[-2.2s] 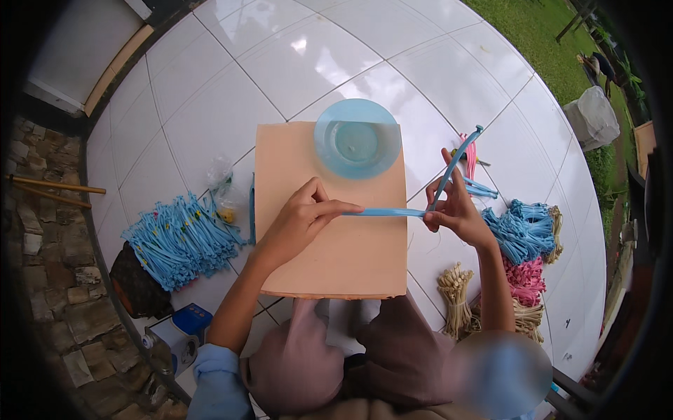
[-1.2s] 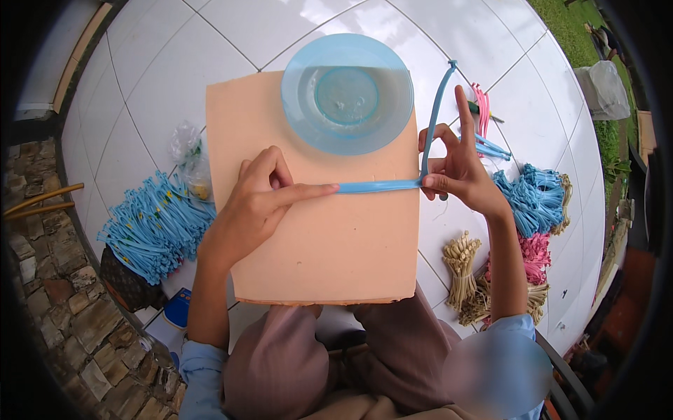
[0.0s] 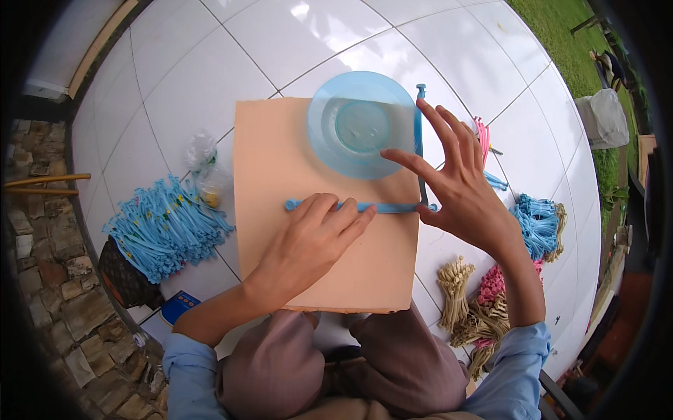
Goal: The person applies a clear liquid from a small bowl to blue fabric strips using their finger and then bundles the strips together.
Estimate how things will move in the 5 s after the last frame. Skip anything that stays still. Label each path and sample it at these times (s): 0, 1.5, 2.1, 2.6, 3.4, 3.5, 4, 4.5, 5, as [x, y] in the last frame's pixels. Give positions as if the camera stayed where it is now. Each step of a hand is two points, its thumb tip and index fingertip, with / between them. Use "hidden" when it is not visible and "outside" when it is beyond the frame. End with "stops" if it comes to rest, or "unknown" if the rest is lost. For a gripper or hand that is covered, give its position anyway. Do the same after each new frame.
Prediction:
blue forked strap: [414, 208] [407, 210] [416, 208] [409, 209] [472, 282] [491, 323] hidden [202, 230] [249, 187]
left hand: [341, 239]/[369, 208] [343, 235]/[372, 208] [342, 231]/[373, 208] [343, 232]/[374, 208] [381, 248]/[397, 245] [368, 268]/[362, 265] unknown
right hand: [427, 205]/[397, 151] [384, 187]/[379, 141] [414, 229]/[404, 211] [420, 222]/[412, 205] [481, 270]/[528, 214] [507, 326]/[588, 241] [69, 307]/[134, 152] [210, 248]/[222, 218] [249, 210]/[263, 182]

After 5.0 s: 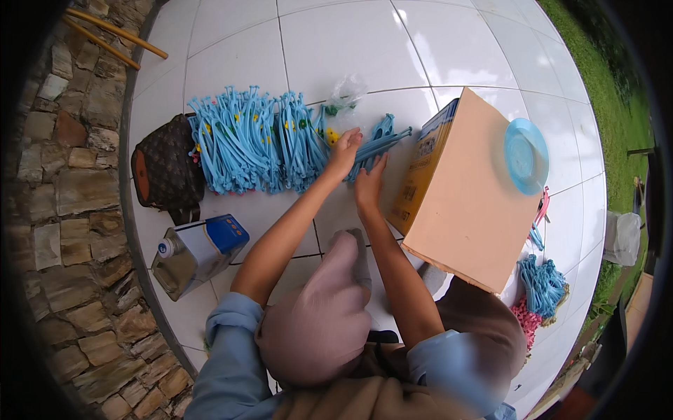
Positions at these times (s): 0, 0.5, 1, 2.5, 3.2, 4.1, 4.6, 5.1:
blue forked strap: [536, 237] [537, 238] [537, 238] [587, 232] [553, 259] [505, 314] [553, 277] [556, 272]
left hand: [363, 133]/[362, 127] [629, 105]/[623, 100] [554, 240]/[552, 235] [600, 318]/[611, 272] [573, 339]/[584, 299] [599, 321]/[576, 336] [620, 290]/[604, 317] [620, 312]/[611, 304]
right hand: [362, 167]/[387, 150] [642, 192]/[641, 167] [557, 267]/[560, 258] [608, 309]/[627, 288] [595, 305]/[623, 285] [597, 346]/[612, 306] [561, 324]/[593, 306] [564, 312]/[588, 297]

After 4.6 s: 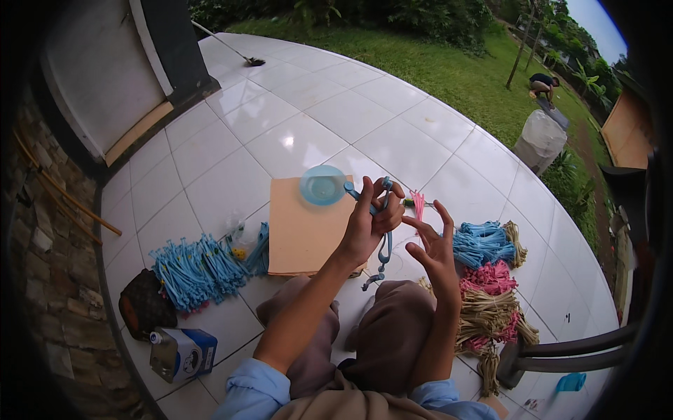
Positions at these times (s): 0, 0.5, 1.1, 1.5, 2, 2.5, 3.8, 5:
blue forked strap: [387, 226] [407, 228] [372, 224] [362, 222] stops
left hand: [364, 175]/[400, 197] [368, 180]/[405, 185] [328, 230]/[330, 224] [319, 234]/[330, 225] [315, 234]/[328, 224] [318, 235]/[329, 225] [320, 247]/[336, 224] [336, 252]/[342, 225]
right hand: [412, 240]/[440, 205] [416, 233]/[430, 206] [376, 224]/[390, 183] [366, 223]/[379, 185] [365, 220]/[377, 184] [364, 220]/[377, 187] [368, 225]/[367, 188] [367, 216]/[367, 204]

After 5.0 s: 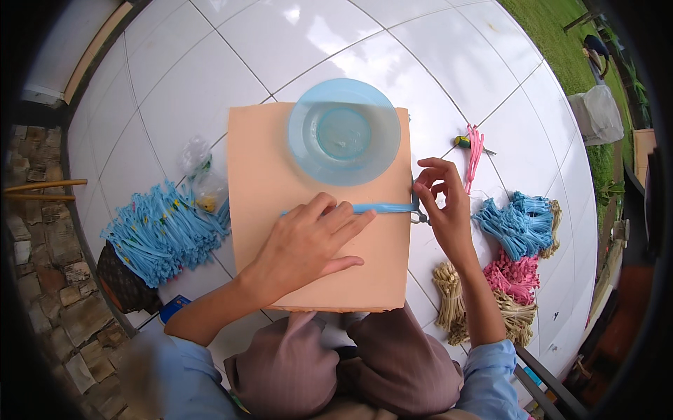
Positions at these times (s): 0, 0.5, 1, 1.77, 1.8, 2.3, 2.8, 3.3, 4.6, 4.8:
blue forked strap: [407, 208] [400, 208] [397, 209] [409, 208] [409, 208] [410, 208] [432, 245] hidden [601, 300] [558, 257]
left hand: [352, 262]/[371, 214] [356, 259]/[370, 215] [356, 259]/[370, 214] [353, 261]/[368, 216] [353, 262]/[368, 216] [351, 258]/[368, 215] [343, 265]/[362, 248] [486, 401]/[514, 415] unknown
right hand: [415, 189]/[420, 166] [359, 188]/[363, 134] [361, 191]/[367, 138] [397, 229]/[392, 210] [396, 230]/[391, 211] [417, 199]/[435, 171] [441, 221]/[473, 194] unknown

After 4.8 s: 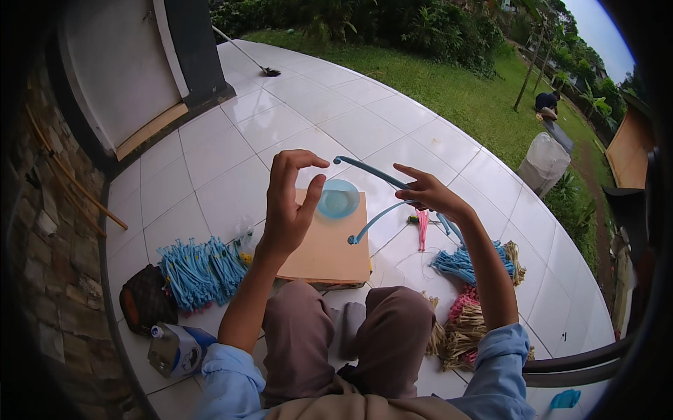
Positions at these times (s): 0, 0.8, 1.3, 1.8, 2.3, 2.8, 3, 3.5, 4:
blue forked strap: [414, 196] [363, 226] [362, 227] [363, 228] [359, 228] [360, 228] [361, 226] [340, 229] [360, 227]
left hand: [317, 181]/[316, 170] [326, 235]/[332, 229] [326, 238]/[335, 228] stops
right hand: [392, 193]/[392, 164] [369, 238]/[364, 208] [367, 241]/[369, 210] [362, 250]/[371, 219] [361, 247]/[351, 228] [364, 248]/[355, 229] [361, 242]/[361, 216] [342, 225]/[341, 205] [357, 231]/[352, 217]

